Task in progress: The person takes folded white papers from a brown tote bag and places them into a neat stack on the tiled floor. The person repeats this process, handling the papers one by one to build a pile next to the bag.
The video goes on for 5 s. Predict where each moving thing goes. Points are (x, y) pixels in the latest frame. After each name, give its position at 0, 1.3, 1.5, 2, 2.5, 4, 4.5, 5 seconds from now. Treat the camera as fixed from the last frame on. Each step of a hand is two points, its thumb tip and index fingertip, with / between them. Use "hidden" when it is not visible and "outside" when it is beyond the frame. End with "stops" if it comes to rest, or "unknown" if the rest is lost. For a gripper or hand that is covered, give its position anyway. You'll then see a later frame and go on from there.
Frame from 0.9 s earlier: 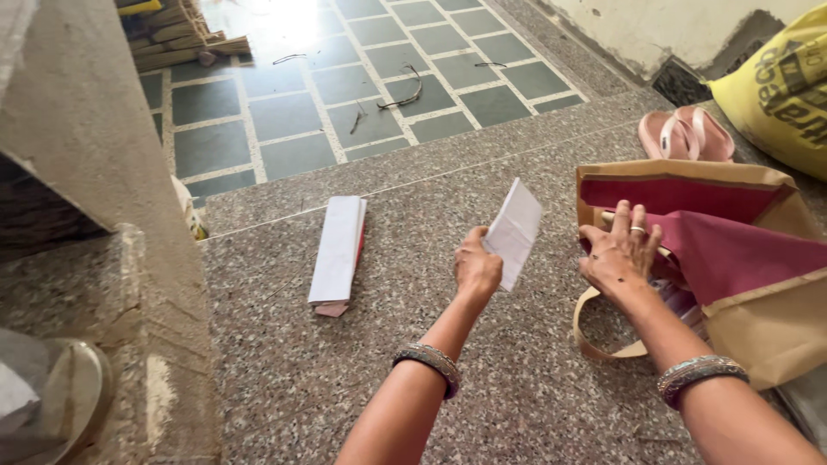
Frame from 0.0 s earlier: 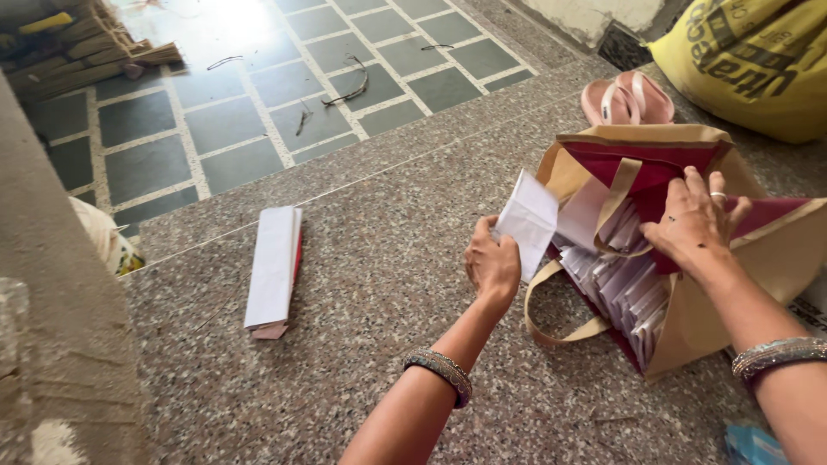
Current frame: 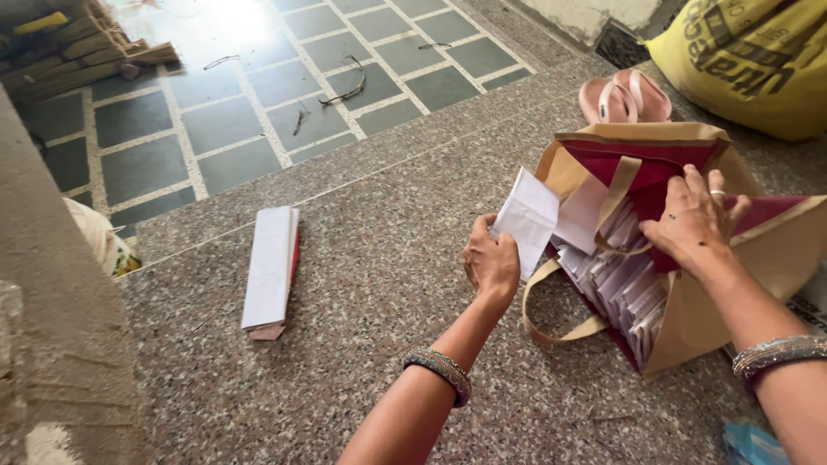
folded white paper: (526, 220) (578, 215) (581, 209) (578, 209) (567, 218) hidden hidden hidden
stack of folded white and red papers: (270, 270) (270, 270) (270, 270) (270, 270) (270, 270) (287, 258) (298, 257) (325, 248)
brown tote bag with maroon lining: (664, 244) (664, 233) (662, 229) (657, 223) (657, 233) (612, 257) stops
left hand: (500, 239)/(493, 219) (559, 237)/(538, 206) (569, 219)/(534, 197) (564, 213)/(531, 195) (532, 222)/(506, 204) (304, 307)/(266, 282) (318, 277)/(283, 277) (311, 260)/(319, 259)
right hand: (645, 229)/(673, 187) (645, 216)/(678, 182) (643, 215)/(676, 183) (636, 214)/(665, 177) (607, 222)/(611, 200) (327, 307)/(325, 286) (338, 298)/(339, 274) (343, 284)/(355, 249)

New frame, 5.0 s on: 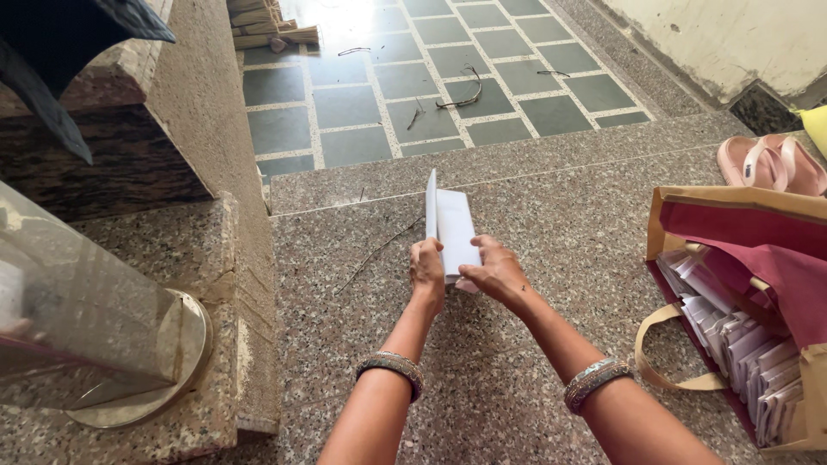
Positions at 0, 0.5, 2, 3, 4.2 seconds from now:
stack of folded white and red papers: (450, 234) (474, 229) (612, 254) (713, 283) (689, 266)
brown tote bag with maroon lining: (753, 305) (753, 305) (819, 307) (802, 311) (791, 300)
left hand: (434, 242)/(434, 243) (459, 251)/(454, 240) (598, 256)/(591, 255) (690, 274)/(685, 271) (697, 287)/(673, 286)
right hand: (462, 269)/(473, 241) (470, 271)/(499, 239) (618, 291)/(651, 258) (778, 299)/outside (760, 292)/(804, 247)

